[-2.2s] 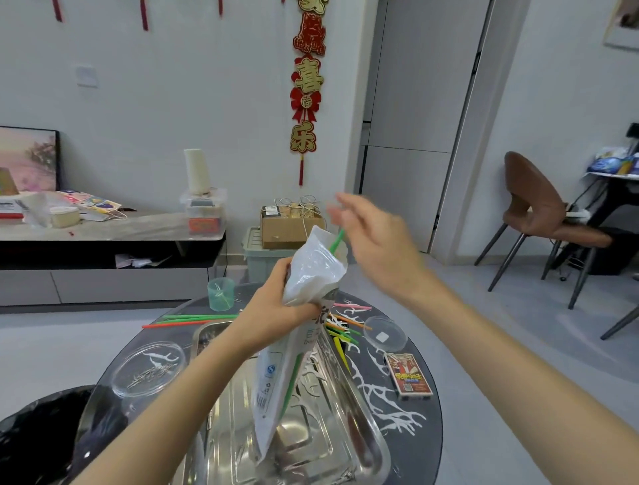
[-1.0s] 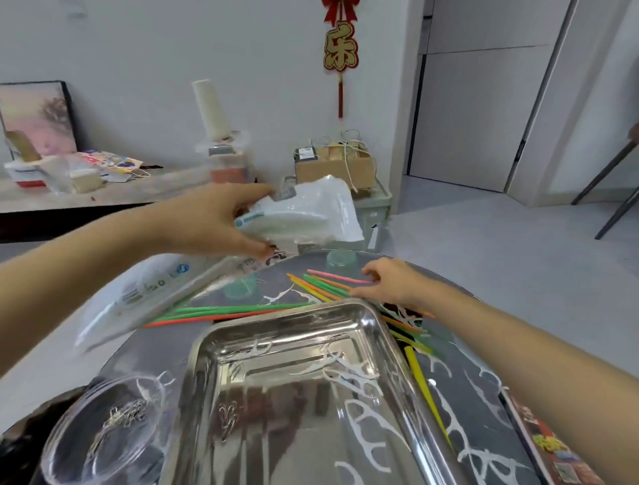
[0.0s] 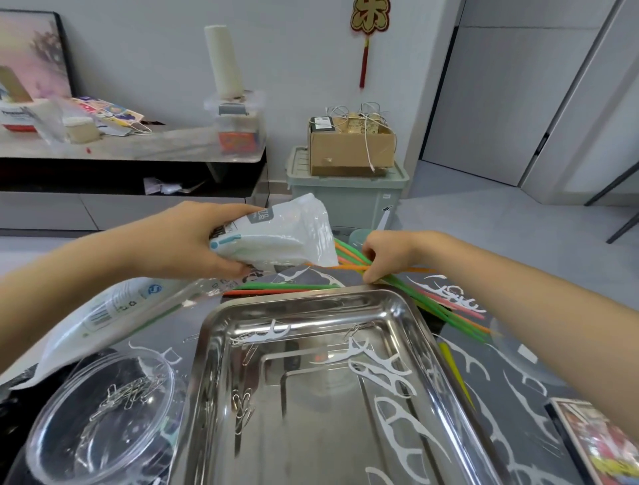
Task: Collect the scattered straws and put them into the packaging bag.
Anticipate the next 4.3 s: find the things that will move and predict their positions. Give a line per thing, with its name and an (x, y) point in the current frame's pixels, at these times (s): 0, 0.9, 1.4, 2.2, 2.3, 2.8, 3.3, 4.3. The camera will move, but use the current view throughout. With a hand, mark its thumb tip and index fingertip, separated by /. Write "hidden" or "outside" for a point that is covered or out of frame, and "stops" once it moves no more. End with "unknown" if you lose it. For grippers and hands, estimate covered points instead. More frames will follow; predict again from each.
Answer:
white plastic straw bag: (180, 285) (145, 318) (89, 391) outside outside outside outside outside
bunch of multicolored straws: (404, 285) (422, 247) (455, 301) (467, 406) (467, 414) (481, 418) outside outside
left hand: (249, 271)/(278, 214) (245, 297)/(275, 224) (242, 347)/(292, 246) (229, 484)/(285, 352) outside/(282, 351) (215, 481)/(264, 351) outside/(225, 338) outside/(103, 365)
right hand: (364, 281)/(376, 273) (390, 221)/(392, 235) (423, 262)/(403, 263) (418, 397)/(396, 351) (415, 400)/(395, 347) (418, 361)/(408, 396) unknown

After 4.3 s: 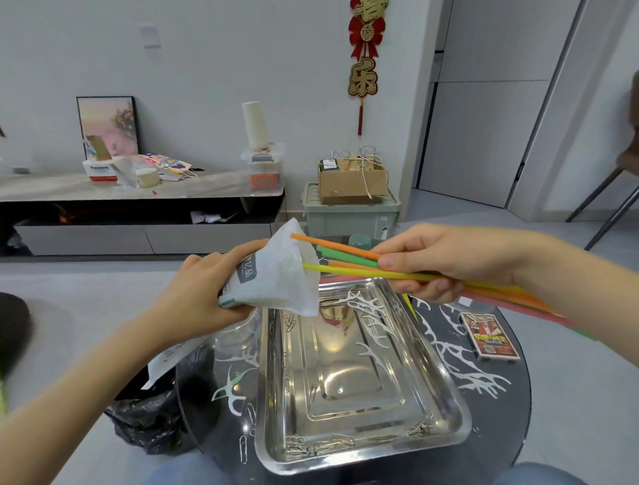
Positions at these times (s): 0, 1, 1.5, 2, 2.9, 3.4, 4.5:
white plastic straw bag: (232, 297) (231, 305) (230, 306) (235, 311) (225, 327) (227, 339) (241, 307)
bunch of multicolored straws: (439, 278) (420, 283) (417, 279) (400, 271) (433, 258) (432, 179) (333, 122)
left hand: (252, 306)/(270, 242) (259, 305)/(258, 234) (259, 308)/(262, 238) (256, 312)/(261, 238) (276, 326)/(273, 241) (296, 312)/(288, 226) (281, 229)/(289, 211)
right hand: (374, 263)/(360, 281) (354, 259)/(355, 278) (353, 261)/(363, 281) (349, 267)/(350, 298) (315, 256)/(353, 279) (328, 233)/(312, 242) (281, 140)/(321, 133)

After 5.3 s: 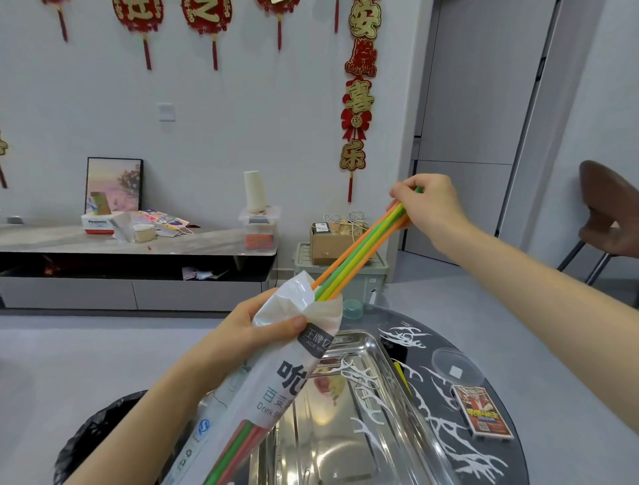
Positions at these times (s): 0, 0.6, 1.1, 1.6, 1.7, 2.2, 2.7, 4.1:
white plastic straw bag: (255, 392) (268, 394) (270, 393) (273, 388) (278, 384) (268, 382) (256, 382) (141, 384)
bunch of multicolored straws: (354, 255) (351, 268) (353, 268) (352, 273) (348, 279) (330, 272) (304, 262) hidden
left hand: (313, 325)/(312, 302) (324, 326)/(331, 304) (326, 325)/(333, 305) (327, 320)/(332, 302) (331, 316)/(335, 300) (313, 306)/(318, 299) (306, 301)/(306, 291) (176, 348)/(190, 319)
right hand: (397, 185)/(391, 196) (373, 205)/(392, 170) (379, 203)/(369, 186) (370, 199)/(348, 229) (342, 229)/(318, 261) (354, 223)/(333, 215) (338, 254)/(302, 277) (256, 339)/(256, 323)

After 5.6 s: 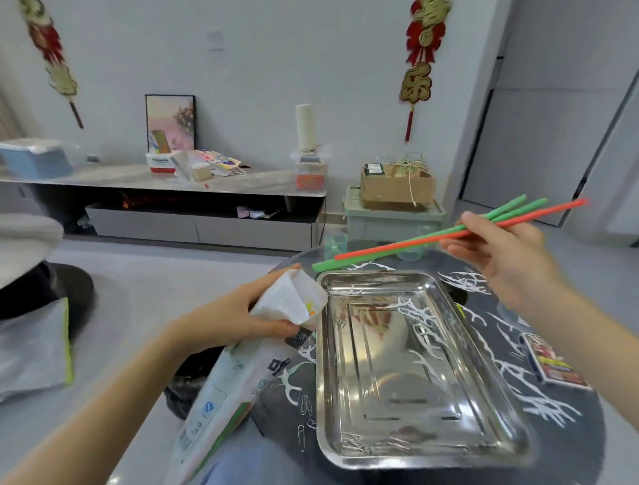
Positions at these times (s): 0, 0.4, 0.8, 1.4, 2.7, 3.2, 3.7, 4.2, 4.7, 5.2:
white plastic straw bag: (245, 368) (259, 364) (292, 331) (323, 309) (334, 303) (335, 303) (326, 302) (321, 317) (313, 267) (392, 277)
bunch of green and red straws: (449, 234) (441, 223) (496, 118) (492, 84) (383, 166) hidden hidden hidden hidden hidden
left hand: (301, 329)/(306, 265) (320, 326)/(325, 246) (356, 288)/(367, 209) (366, 280)/(350, 179) (377, 255)/(363, 181) (376, 254)/(368, 202) (363, 242)/(345, 187) (365, 302)/(322, 208) (338, 239)/(312, 183) (413, 196)/(403, 202)
right hand: (462, 216)/(456, 225) (458, 197)/(452, 210) (501, 78)/(499, 96) (505, 19)/(500, 38) (356, 127)/(365, 120) (337, 173)/(318, 184) (364, 190)/(329, 211) (335, 203)/(344, 250) (349, 201)/(361, 133) (393, 256)/(404, 234)

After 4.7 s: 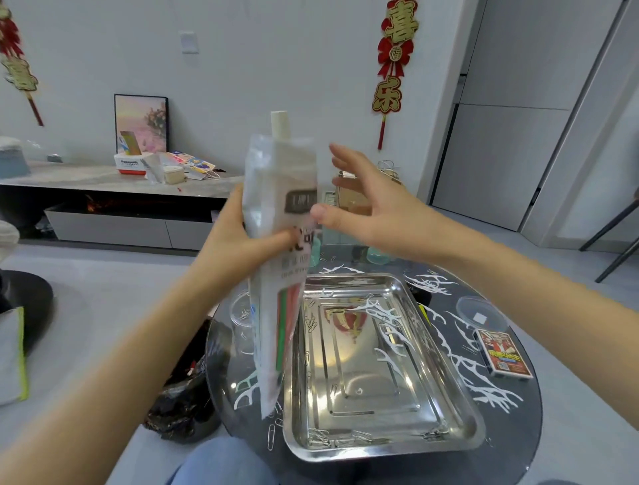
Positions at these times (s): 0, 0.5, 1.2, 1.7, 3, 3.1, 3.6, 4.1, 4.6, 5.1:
white plastic straw bag: (280, 270) (354, 278) (346, 311) (334, 307) (313, 325) (315, 323) (325, 321) (321, 319) (319, 309) (331, 326)
thick yellow straw: (423, 313) (423, 313) (433, 323) (438, 324) (448, 252) (448, 250) (288, 328) (283, 330) (286, 323) (321, 338)
left hand: (302, 243)/(279, 191) (370, 204)/(364, 209) (384, 281)/(376, 273) (367, 297)/(370, 291) (339, 316)/(336, 312) (345, 310)/(341, 307) (361, 293)/(349, 300) (356, 293)/(346, 300) (357, 266)/(346, 280) (346, 265)/(346, 281)
right hand: (309, 209)/(323, 147) (353, 259)/(366, 239) (434, 321)/(438, 323) (431, 313)/(444, 316) (457, 235)/(463, 235) (449, 236)/(470, 223) (419, 258)/(395, 270) (425, 257)/(385, 268) (411, 273)/(411, 251) (399, 318)/(390, 309)

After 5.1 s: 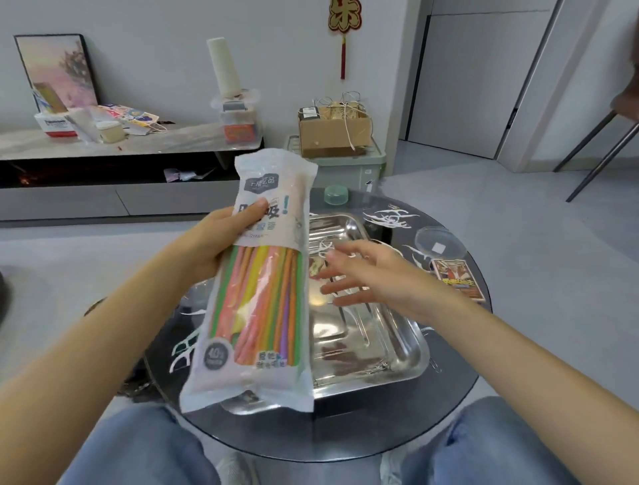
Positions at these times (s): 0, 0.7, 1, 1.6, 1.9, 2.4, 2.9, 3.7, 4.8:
white plastic straw bag: (262, 275) (385, 262) (412, 286) (392, 297) (308, 293) (230, 278) (229, 284) (235, 257) (333, 299)
thick yellow straw: (250, 290) (375, 274) (401, 292) (388, 302) (324, 296) (215, 287) (210, 308) (204, 306) (329, 360)
stainless steel tray: (319, 310) (305, 306) (306, 307) (306, 311) (305, 307) (314, 311) (292, 307) stops
left hand: (270, 205)/(277, 224) (243, 292)/(227, 282) (244, 308)/(232, 290) (302, 311)/(287, 288) (301, 261)/(305, 260) (224, 248)/(229, 246) (231, 255)/(239, 235) (251, 99)/(254, 106) (304, 129)/(302, 144)
right hand: (323, 257)/(329, 249) (376, 256)/(382, 243) (400, 273)/(407, 263) (382, 281)/(390, 268) (304, 284)/(310, 266) (323, 277)/(332, 266) (244, 166)/(269, 168) (268, 84)/(279, 107) (292, 119)/(302, 137)

